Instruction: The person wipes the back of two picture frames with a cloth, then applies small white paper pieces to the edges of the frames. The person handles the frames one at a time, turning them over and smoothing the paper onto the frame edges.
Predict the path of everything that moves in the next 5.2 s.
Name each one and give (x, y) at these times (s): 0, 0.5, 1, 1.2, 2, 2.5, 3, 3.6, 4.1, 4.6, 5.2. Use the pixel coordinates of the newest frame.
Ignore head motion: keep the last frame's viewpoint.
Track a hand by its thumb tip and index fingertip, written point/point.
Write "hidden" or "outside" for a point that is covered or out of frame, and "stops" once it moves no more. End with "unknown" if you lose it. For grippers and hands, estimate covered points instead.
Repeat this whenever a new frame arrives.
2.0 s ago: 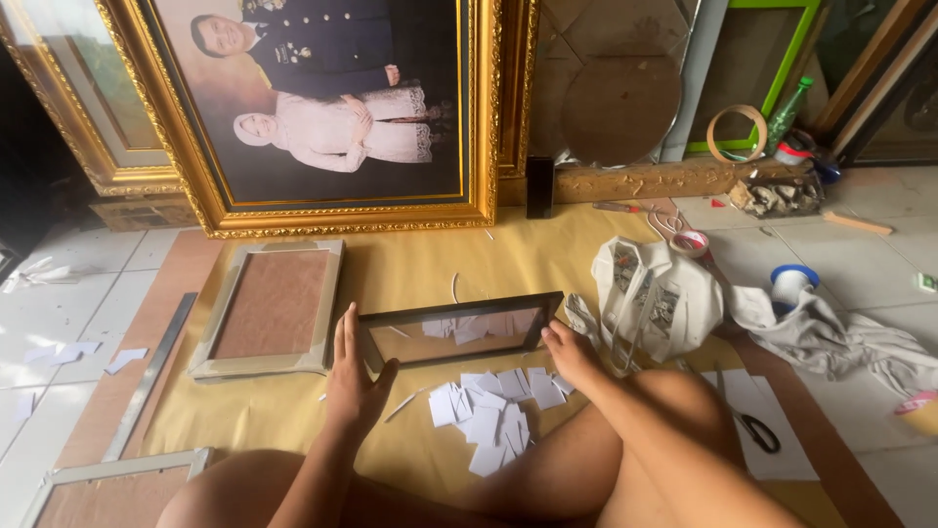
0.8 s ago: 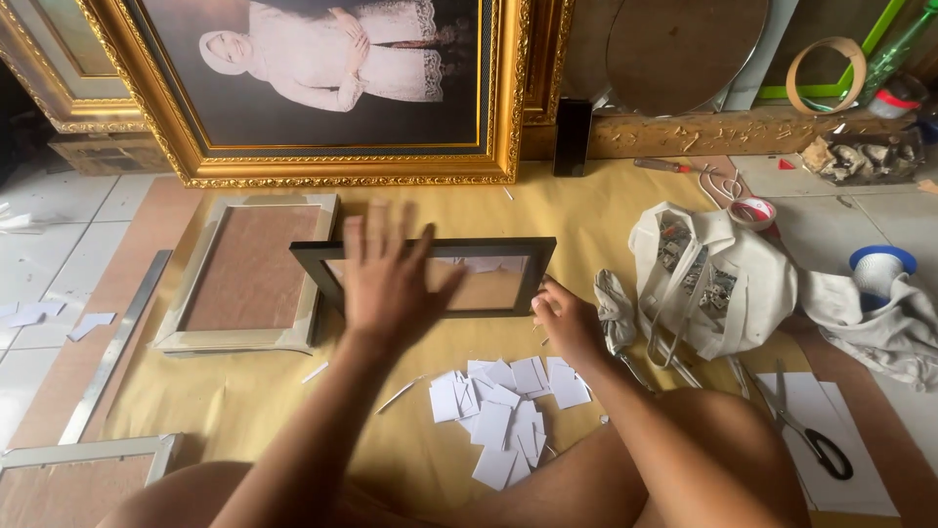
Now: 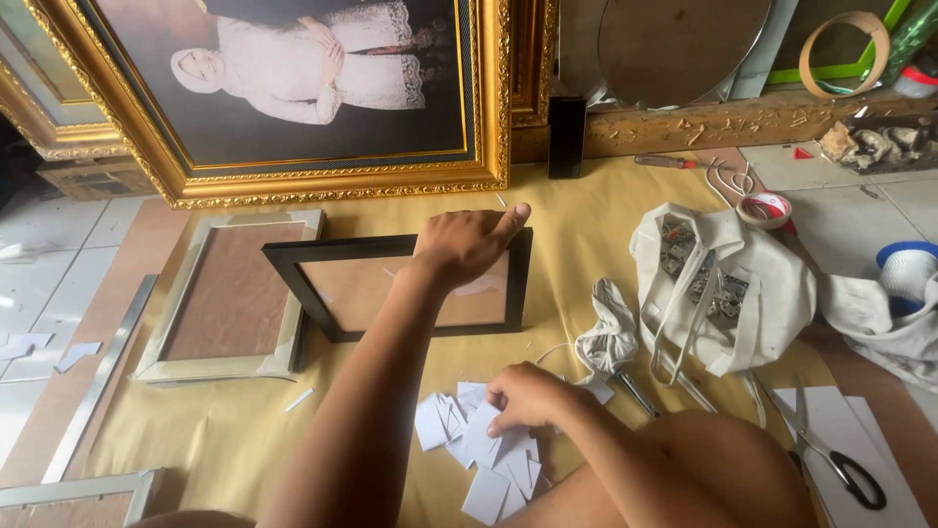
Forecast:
black picture frame: (403, 286) (410, 281) (415, 283) (415, 286) (410, 287) (406, 288) (408, 288) (407, 288) (405, 290) (405, 298) (398, 310)
small white paper piece: (485, 425) (550, 238) (523, 247) (523, 247) (525, 243) (523, 243) (525, 242) (527, 242) (521, 243) (522, 253) (527, 268)
left hand: (526, 208)/(482, 254) (534, 184)/(522, 209) (531, 187)/(519, 238) (528, 197)/(518, 237) (521, 260)/(509, 235) (520, 255)/(506, 237) (526, 264)/(511, 240) (520, 252)/(507, 238) (527, 254)/(510, 242) (529, 264)/(531, 248) (530, 279)/(527, 264)
right hand: (493, 437)/(500, 418) (564, 247)/(561, 243) (531, 261)/(540, 254) (530, 260)/(541, 253) (530, 259)/(539, 254) (528, 260)/(538, 254) (531, 260)/(540, 254) (546, 278)/(559, 271) (532, 273)/(537, 242) (533, 269)/(527, 254) (627, 403)/(640, 386)

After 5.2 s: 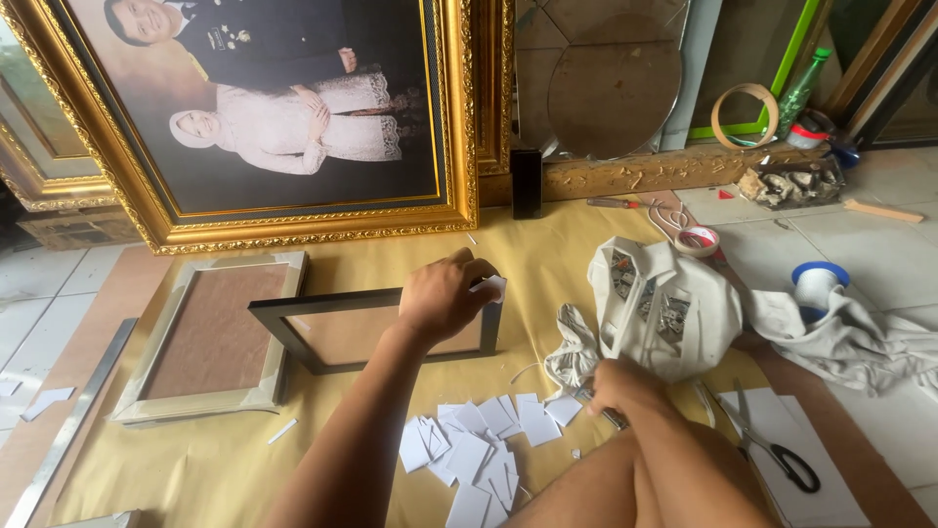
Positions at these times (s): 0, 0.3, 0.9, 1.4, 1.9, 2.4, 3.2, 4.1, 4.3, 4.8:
black picture frame: (381, 327) (381, 348) (388, 379) (387, 380) (385, 380) (386, 378) (386, 322) (387, 289) stops
small white paper piece: (492, 286) (502, 320) (507, 406) (506, 408) (504, 402) (504, 401) (497, 313) (492, 273) stops
metal stapler with blue tips: (605, 411) (555, 357) (533, 382) (512, 380) (509, 380) (512, 380) (544, 356) stops
left hand: (496, 294)/(493, 283) (503, 329)/(501, 317) (491, 398)/(503, 392) (489, 397)/(505, 390) (489, 397)/(497, 395) (490, 401)/(509, 368) (494, 319)/(483, 309) (483, 274)/(476, 270) stops
right hand: (590, 411)/(601, 396) (544, 355)/(554, 333) (534, 387)/(505, 355) (501, 413)/(492, 365) (523, 401)/(494, 373) (506, 397)/(510, 379) (540, 361)/(533, 343) (504, 267)/(494, 265) (503, 270)/(495, 269) (502, 280)/(500, 276)

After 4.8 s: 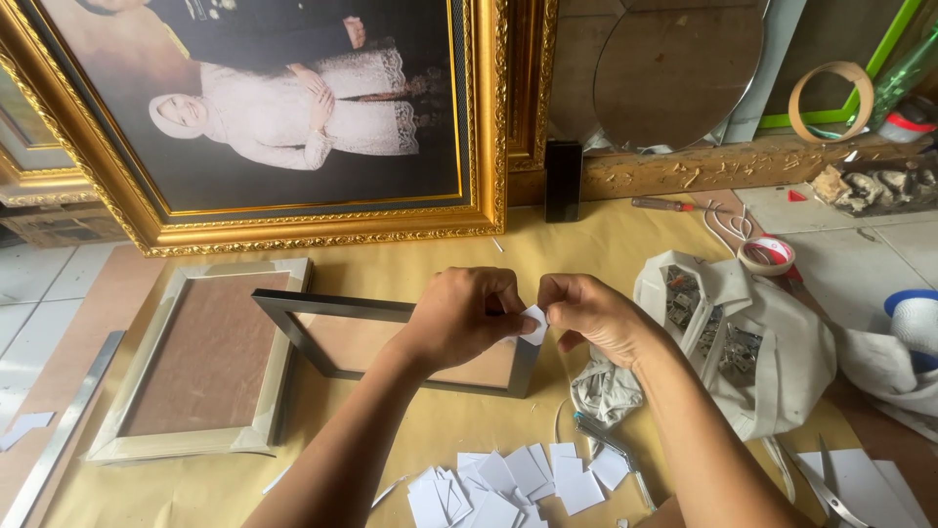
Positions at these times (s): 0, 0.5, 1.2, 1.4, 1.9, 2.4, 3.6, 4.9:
black picture frame: (399, 342) (402, 345) (399, 345) (399, 347) (406, 338) (400, 350) (368, 422) (365, 418)
small white paper piece: (533, 324) (526, 317) (518, 332) (520, 333) (528, 314) (528, 332) (511, 457) (508, 451)
metal stapler with blue tips: (614, 452) (614, 452) (614, 452) (614, 452) (614, 452) (618, 452) (526, 448) (510, 462)
left hand: (526, 323)/(516, 318) (526, 318)/(512, 307) (520, 324)/(507, 304) (519, 330)/(505, 299) (518, 304)/(520, 299) (517, 327)/(520, 314) (497, 451)/(508, 447) (500, 451)/(495, 398)
right hand: (543, 320)/(541, 313) (533, 316)/(542, 318) (534, 339)/(528, 314) (535, 336)/(528, 317) (525, 313)/(527, 300) (567, 429)/(576, 396) (514, 472)/(500, 395) (512, 461)/(496, 421)

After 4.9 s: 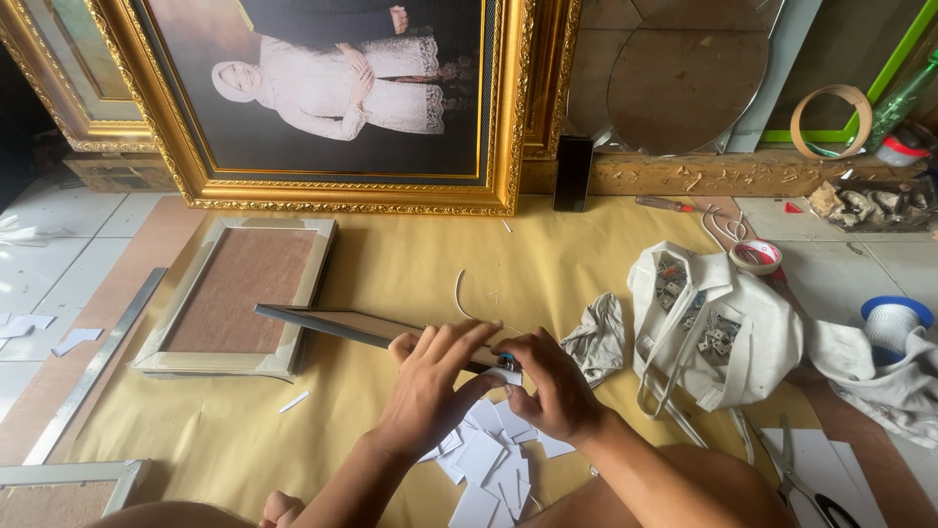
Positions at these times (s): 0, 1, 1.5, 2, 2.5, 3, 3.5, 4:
black picture frame: (388, 334) (391, 325) (406, 305) (458, 278) (432, 284) (435, 302) (432, 296) (431, 284)
small white paper piece: (506, 375) (507, 354) (519, 308) (598, 288) (489, 353) (508, 369) (513, 364) (516, 346)
metal stapler with blue tips: (509, 361) (536, 345) (562, 319) (620, 310) (579, 373) (597, 387) stops
small white paper piece: hidden hidden hidden hidden hidden (480, 449) (579, 250) (576, 233)
left hand: (499, 376)/(499, 329) (499, 354)/(498, 307) (265, 324)/(257, 321) (362, 264)/(336, 257) (456, 250)/(446, 224) (482, 272)/(446, 236) (478, 281)/(468, 218) (529, 161)/(481, 229)
right hand: (508, 383)/(498, 353) (508, 364)/(526, 309) (517, 312)/(527, 300) (600, 293)/(605, 277) (556, 366)/(561, 347) (490, 463)/(481, 440) (597, 266)/(602, 245) (596, 241)/(593, 229)

